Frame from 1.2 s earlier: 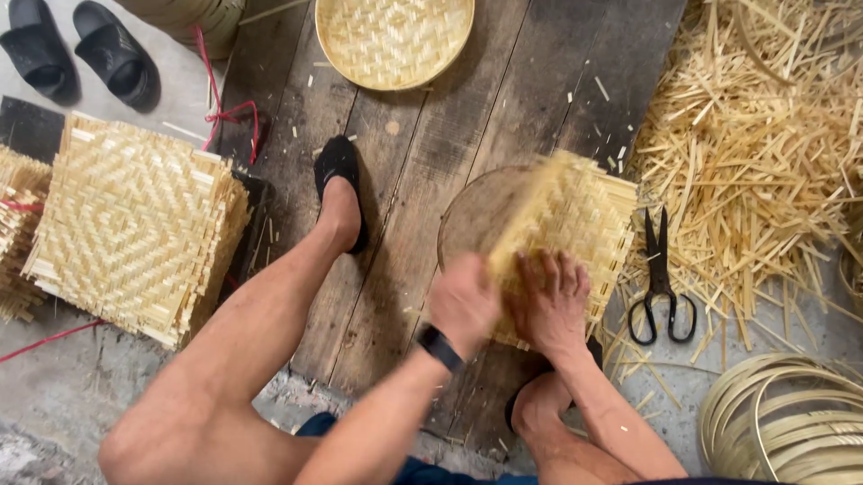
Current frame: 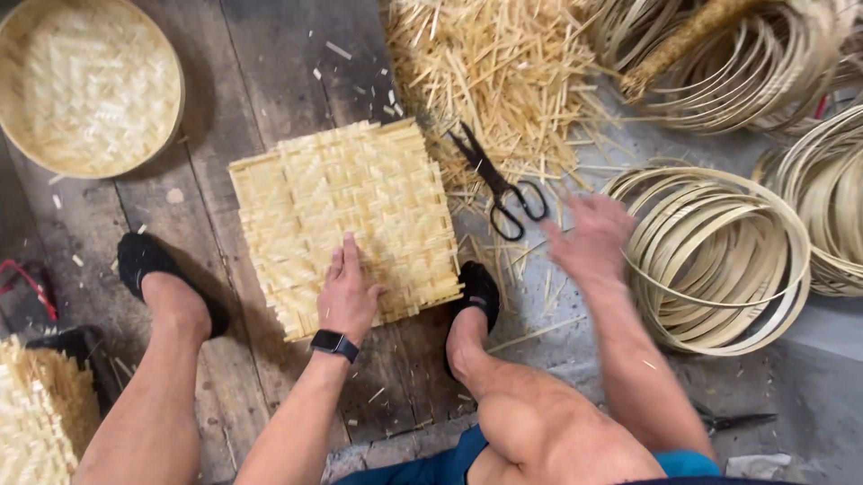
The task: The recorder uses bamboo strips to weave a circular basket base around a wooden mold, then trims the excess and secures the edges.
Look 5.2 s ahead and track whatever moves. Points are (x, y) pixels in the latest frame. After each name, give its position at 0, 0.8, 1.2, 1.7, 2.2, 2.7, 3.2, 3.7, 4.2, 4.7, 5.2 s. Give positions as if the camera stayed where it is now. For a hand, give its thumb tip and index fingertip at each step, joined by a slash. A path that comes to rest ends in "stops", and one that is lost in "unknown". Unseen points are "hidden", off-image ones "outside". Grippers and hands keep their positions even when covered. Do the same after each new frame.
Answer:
square woven bamboo mat: (347, 226) (314, 249) stops
thin bamboo hoop: (704, 237) (484, 136) (436, 249) (430, 329) (457, 318) (315, 162) (304, 193) (299, 211) (356, 227) (362, 221) (370, 225)
left hand: (380, 286)/(345, 231) (248, 175)/(287, 140) (246, 250)/(309, 252) (149, 261)/(255, 306) (196, 268)/(285, 312) (111, 257)/(174, 264) (117, 246)/(155, 261) (110, 235)/(143, 255) (265, 252)/(257, 247) (283, 251)/(269, 246) (285, 251)/(277, 244)
right hand: (541, 228)/(563, 202) (654, 156)/(620, 166) (318, 232)/(343, 161) (277, 294)/(317, 251) (285, 304)/(338, 263) (424, 124)/(402, 145) (396, 105)/(375, 134) (408, 156)/(389, 132) (431, 209)/(430, 189) (435, 202)/(439, 191) (442, 204)/(446, 194)

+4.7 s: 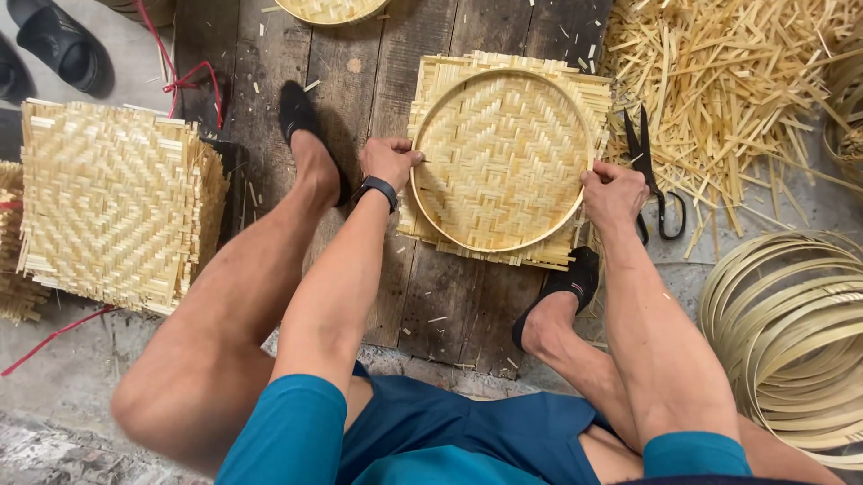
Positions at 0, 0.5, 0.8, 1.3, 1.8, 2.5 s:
square woven bamboo mat: (504, 159) (504, 159) (504, 159) (504, 159) (523, 117) (508, 146)
thin bamboo hoop: (502, 159) (507, 167) (504, 159) (505, 167) (517, 150) (504, 172)
left hand: (419, 154)/(408, 144) (422, 154)/(416, 145) (424, 160)/(416, 155) (431, 148)/(420, 145) (520, 63)/(524, 66) (510, 76)/(501, 88)
right hand: (588, 171)/(596, 163) (593, 177)/(601, 169) (593, 178)/(603, 171) (570, 181)/(599, 153) (465, 239)/(468, 186) (566, 87)/(568, 101)

